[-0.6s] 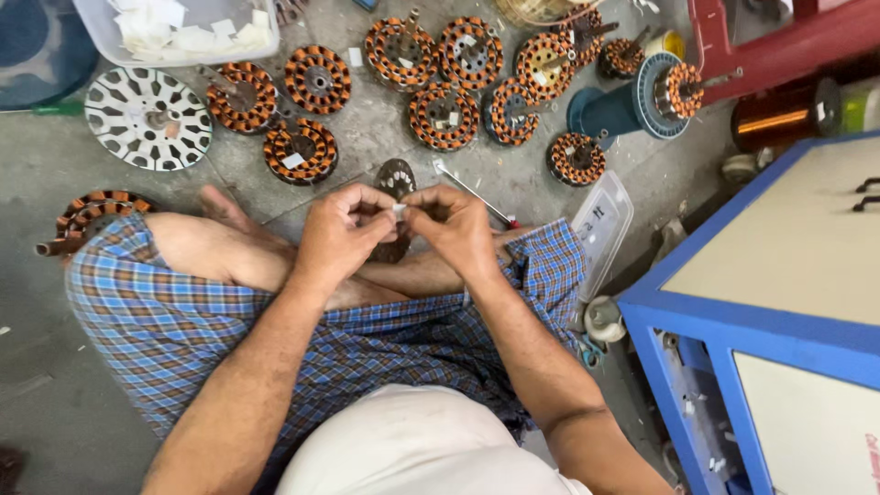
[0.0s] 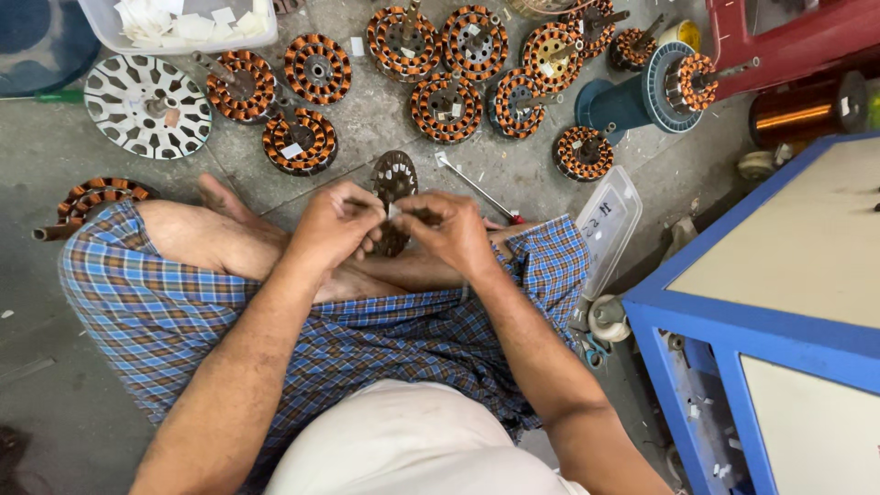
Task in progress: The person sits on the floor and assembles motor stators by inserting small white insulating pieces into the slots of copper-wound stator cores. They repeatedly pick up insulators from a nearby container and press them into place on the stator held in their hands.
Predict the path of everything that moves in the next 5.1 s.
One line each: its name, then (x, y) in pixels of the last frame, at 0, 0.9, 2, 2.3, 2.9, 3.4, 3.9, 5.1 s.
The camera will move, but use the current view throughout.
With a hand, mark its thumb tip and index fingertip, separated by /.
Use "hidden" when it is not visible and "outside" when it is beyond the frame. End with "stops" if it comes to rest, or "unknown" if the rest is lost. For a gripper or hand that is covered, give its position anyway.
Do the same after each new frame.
dark unwound stator core with shaft: (393, 201) (382, 206) (389, 204) (385, 198) (377, 184) (372, 178) (389, 201) (389, 201)
small white insulating piece: (393, 212) (369, 187) hidden hidden hidden hidden hidden hidden
small white insulating piece: hidden hidden hidden hidden hidden hidden (339, 125) (399, 208)
left hand: (383, 213)/(377, 208) (371, 210)/(362, 188) (377, 204)/(362, 185) (377, 200)/(362, 181) (371, 190)/(357, 174) (381, 187)/(339, 155) (322, 143)/(355, 154) (394, 207)/(390, 202)
right hand: (401, 220)/(401, 204) (380, 188)/(384, 182) (386, 196)/(386, 181) (388, 180)/(380, 165) outside outside (345, 125)/(343, 111) (402, 203)/(405, 199)

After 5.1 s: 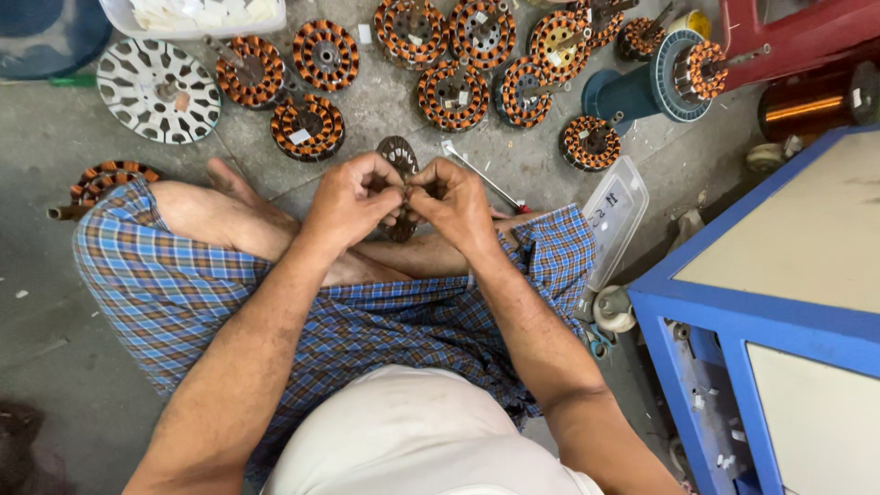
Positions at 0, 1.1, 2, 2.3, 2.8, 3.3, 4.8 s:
dark unwound stator core with shaft: (399, 186) (387, 195) (388, 195) (388, 195) (390, 196) (396, 197) (443, 194)
small white insulating piece: (407, 193) hidden (386, 171) hidden hidden hidden hidden
left hand: (402, 191)/(399, 186) (377, 199)/(360, 177) (381, 198)/(376, 173) (378, 198)/(374, 175) (383, 198)/(376, 174) (387, 195)/(369, 172) (446, 238)/(431, 181)
right hand: (410, 188)/(412, 184) (384, 174)/(384, 172) (394, 175)/(394, 169) (389, 175)/(388, 165) (391, 177)/(391, 169) (395, 174)/(397, 169) (459, 205)/(462, 195)

